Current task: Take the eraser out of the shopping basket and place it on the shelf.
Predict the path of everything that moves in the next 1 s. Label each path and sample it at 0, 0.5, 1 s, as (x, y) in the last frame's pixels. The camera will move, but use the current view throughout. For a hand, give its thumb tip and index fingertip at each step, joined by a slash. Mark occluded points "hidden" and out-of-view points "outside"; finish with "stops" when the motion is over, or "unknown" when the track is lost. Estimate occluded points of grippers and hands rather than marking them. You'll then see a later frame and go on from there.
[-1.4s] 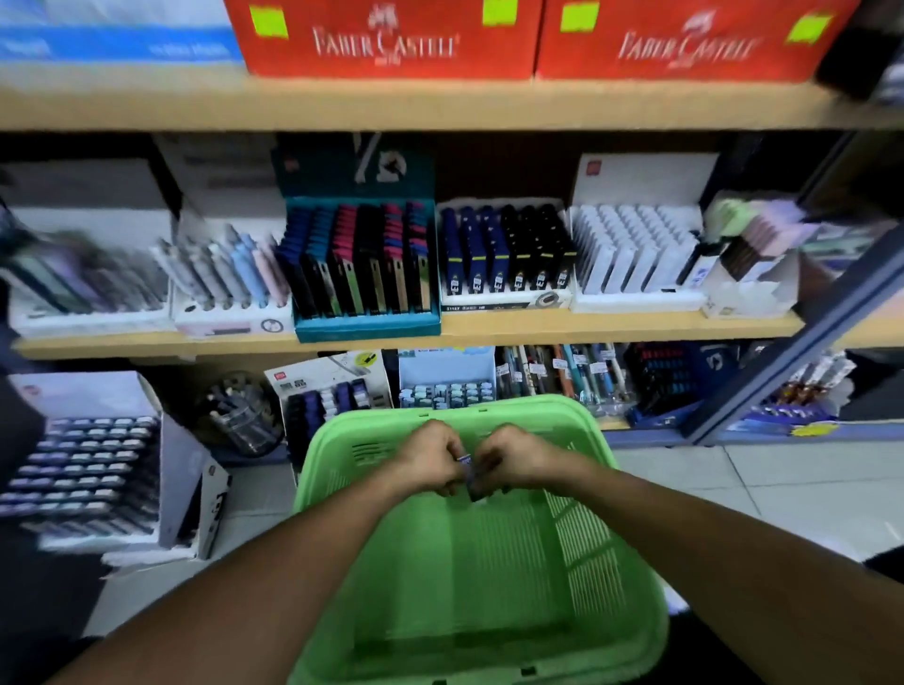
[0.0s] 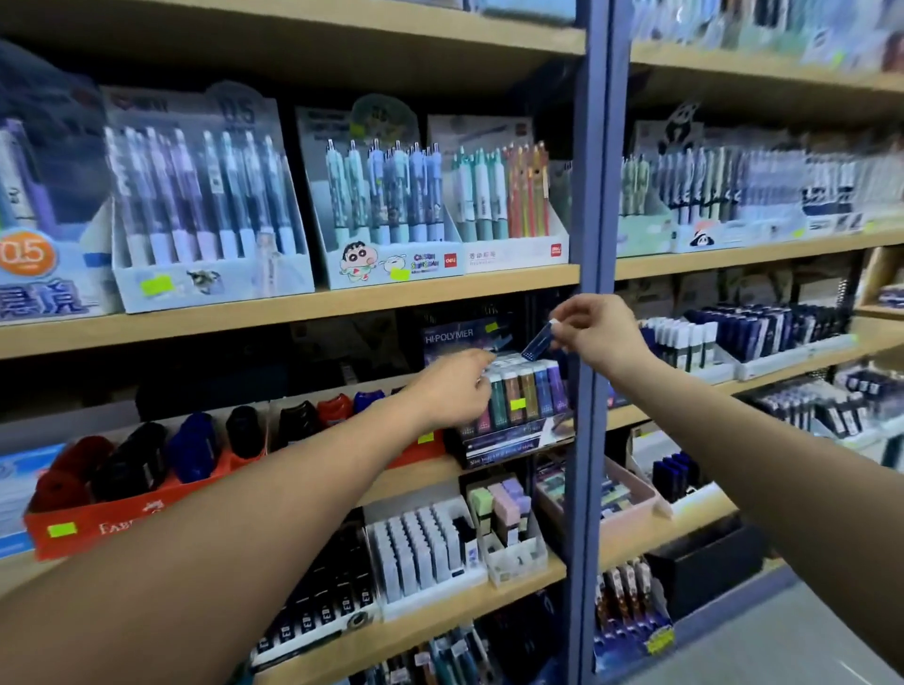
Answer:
left hand: (482, 374)/(490, 349) (505, 379)/(500, 358) (517, 391)/(499, 364)
right hand: (557, 325)/(554, 324) (546, 320)/(539, 322) (535, 326)/(520, 328)

